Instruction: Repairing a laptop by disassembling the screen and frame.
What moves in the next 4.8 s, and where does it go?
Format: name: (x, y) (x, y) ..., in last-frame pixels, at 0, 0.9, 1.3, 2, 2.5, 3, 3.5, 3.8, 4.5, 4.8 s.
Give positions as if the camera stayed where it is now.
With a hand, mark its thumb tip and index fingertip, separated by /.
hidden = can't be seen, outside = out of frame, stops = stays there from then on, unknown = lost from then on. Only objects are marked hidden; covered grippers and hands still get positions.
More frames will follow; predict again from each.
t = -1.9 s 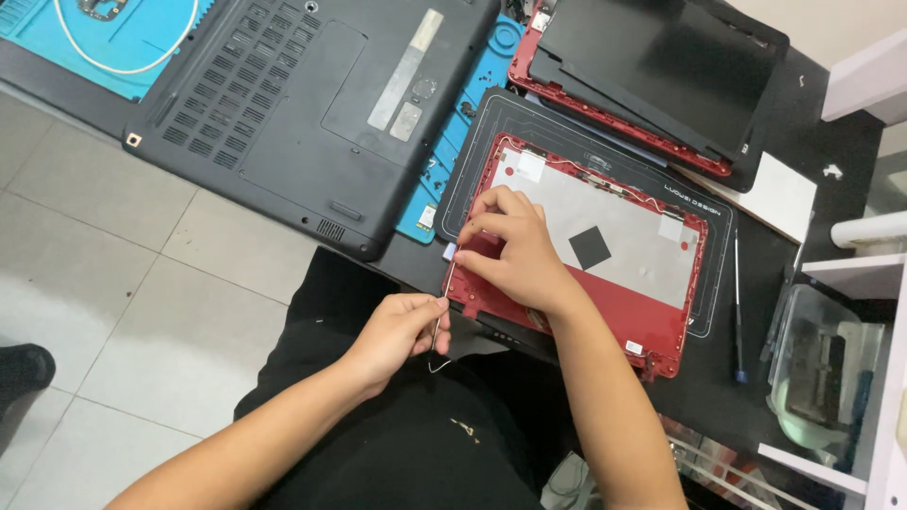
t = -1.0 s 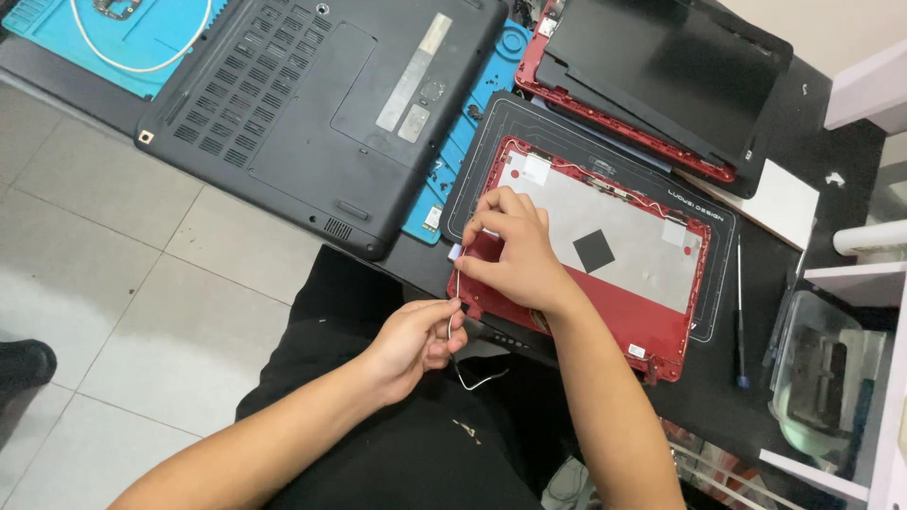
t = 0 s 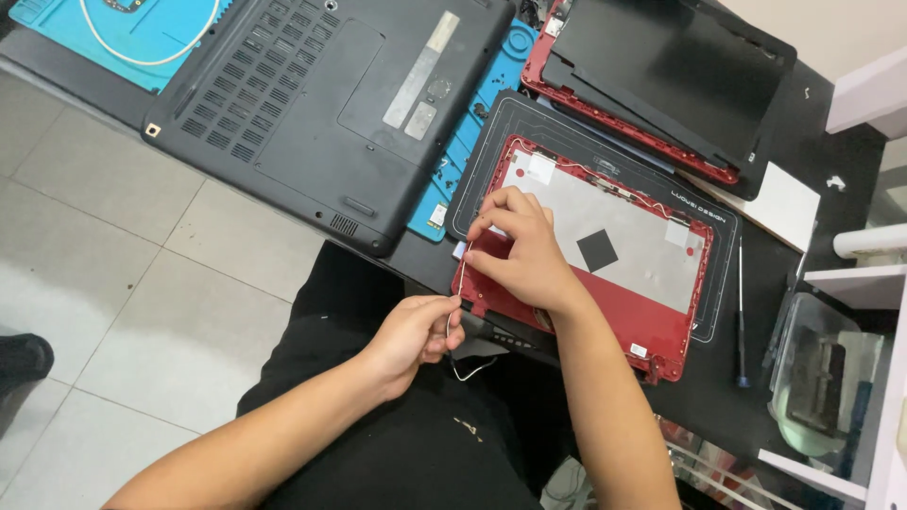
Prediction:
thin white antenna wire: (461, 286) (457, 284) (452, 284) (458, 278) (460, 290) (462, 290) (467, 268) stops
left hand: (455, 301)/(453, 323) (452, 301)/(465, 319) (447, 304)/(451, 276) (443, 307)/(453, 284) (455, 321)/(456, 278) (463, 313)/(456, 282) (469, 290)/(465, 262) (461, 290)/(468, 267) (463, 263)/(446, 273) (461, 269)/(444, 282)
right hand: (468, 262)/(475, 245) (464, 260)/(476, 242) (468, 264)/(464, 258) (491, 273)/(466, 269) (476, 321)/(465, 281) (483, 295)/(470, 274) (493, 278)/(477, 250) (486, 277)/(474, 251) stops

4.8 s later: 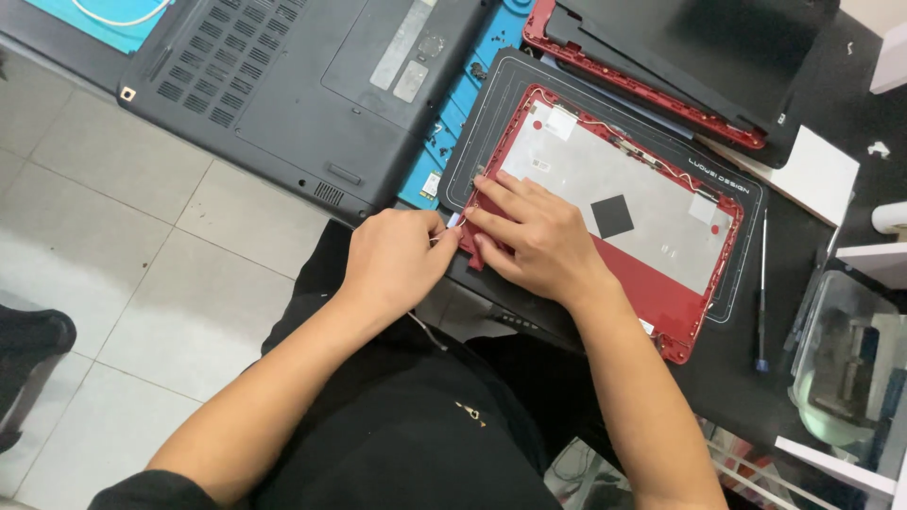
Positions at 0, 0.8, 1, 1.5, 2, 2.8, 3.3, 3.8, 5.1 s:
left hand: (456, 232)/(440, 246) (461, 238)/(444, 249) (458, 237)/(435, 249) (456, 236)/(435, 250) (459, 250)/(447, 222) (438, 253)/(455, 224) (443, 251)/(454, 231) (431, 252)/(453, 224) (447, 287)/(448, 250)
right hand: (480, 236)/(471, 212) (497, 228)/(468, 213) (494, 228)/(468, 210) (502, 218)/(480, 197) (495, 228)/(473, 204) (475, 224)/(463, 213) (473, 218)/(475, 209) stops

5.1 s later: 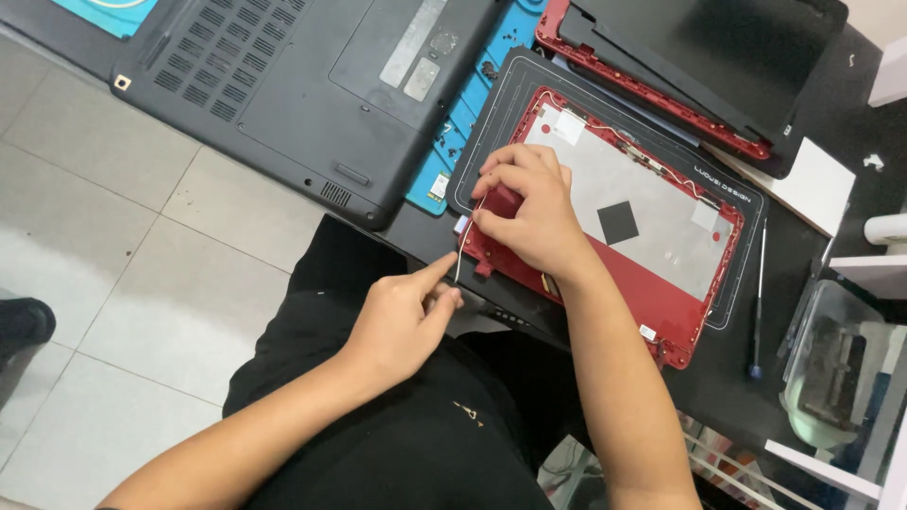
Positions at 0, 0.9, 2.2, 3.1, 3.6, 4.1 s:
thin white antenna wire: (462, 249) (469, 250) (474, 252) (484, 251) stops
left hand: (454, 294)/(456, 256) (484, 302)/(475, 309) (460, 277)/(466, 247) (458, 273)/(476, 244) (465, 272)/(473, 250) (469, 270)/(475, 246)
right hand: (478, 218)/(483, 203) (463, 270)/(484, 257) (484, 275)/(485, 268) (502, 269)/(499, 256) (499, 271)/(502, 257) (501, 259)/(504, 255)

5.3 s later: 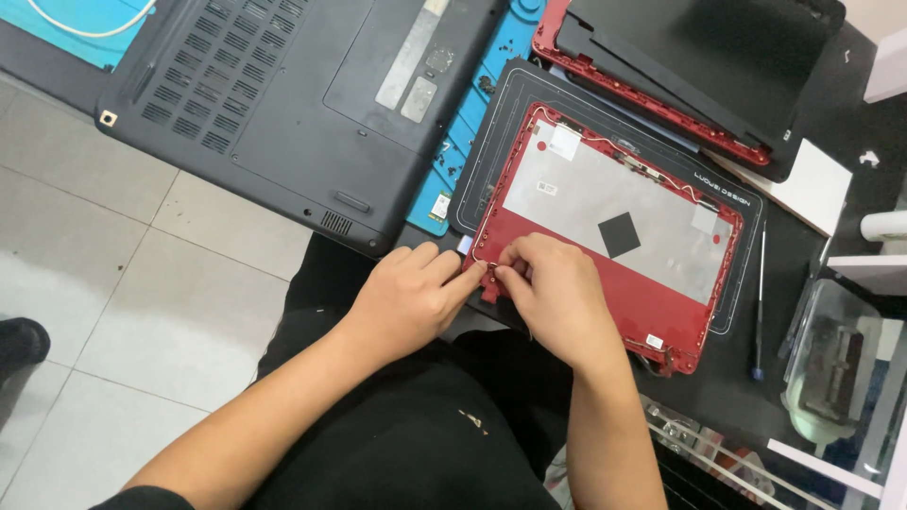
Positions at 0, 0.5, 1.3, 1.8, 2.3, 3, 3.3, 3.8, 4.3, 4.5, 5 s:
right hand: (503, 269)/(505, 265) (500, 257)/(501, 246) (498, 255)/(507, 257) (493, 253)/(504, 257) (495, 269)/(494, 264) (498, 270)/(503, 269) (502, 268)/(508, 259) (504, 264)/(515, 274) (504, 272)/(494, 258) (501, 281)/(494, 268) (501, 279)/(500, 269)

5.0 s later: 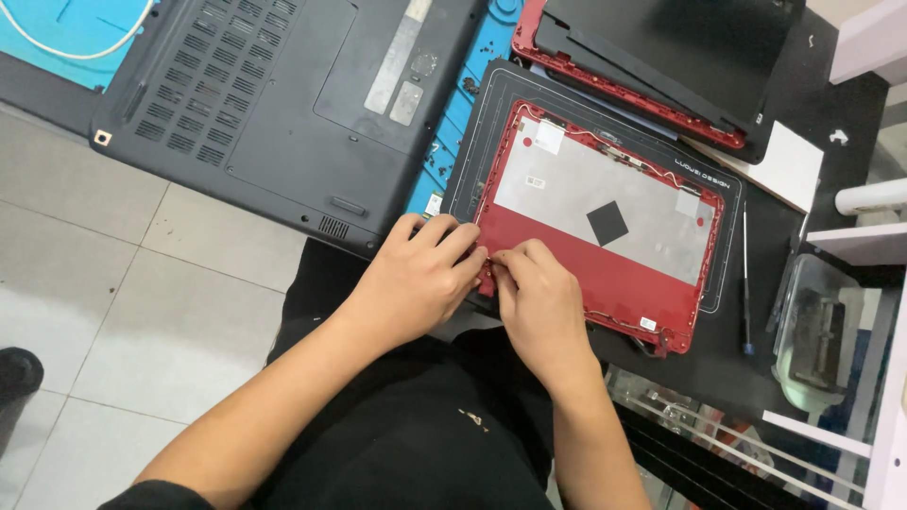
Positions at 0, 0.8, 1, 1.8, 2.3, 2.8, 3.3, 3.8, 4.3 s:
right hand: (498, 268)/(496, 258) (515, 271)/(508, 258) (510, 273)/(506, 261) (514, 273)/(512, 261) (516, 260)/(513, 253) (515, 267)/(508, 255) stops

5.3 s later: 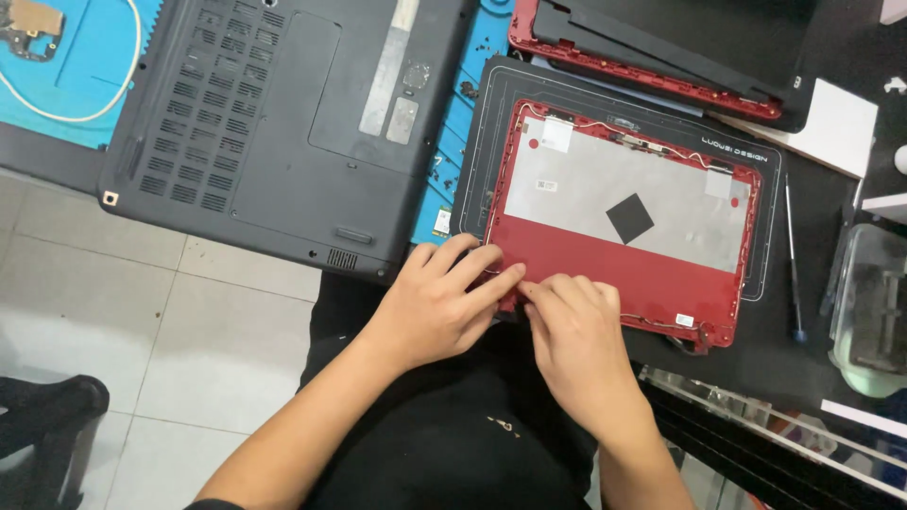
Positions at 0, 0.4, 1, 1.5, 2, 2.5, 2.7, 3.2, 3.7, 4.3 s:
thin white antenna wire: (507, 276) (520, 284) (506, 280) (508, 284) stops
left hand: (494, 305)/(515, 267) (502, 318)/(509, 275) (503, 315)/(509, 270) (500, 314)/(509, 276) (495, 310)/(508, 276) (498, 313)/(509, 274) (499, 313)/(509, 276) (497, 313)/(511, 274) (496, 316)/(513, 278) (503, 325)/(512, 281)
right hand: (528, 308)/(522, 286) (537, 297)/(528, 281) (518, 330)/(519, 286) (499, 331)/(512, 294) (496, 327)/(500, 302) (507, 331)/(509, 316) (507, 330)/(511, 314) (510, 317)/(527, 305) (508, 316)/(512, 303) (523, 280)/(539, 266)

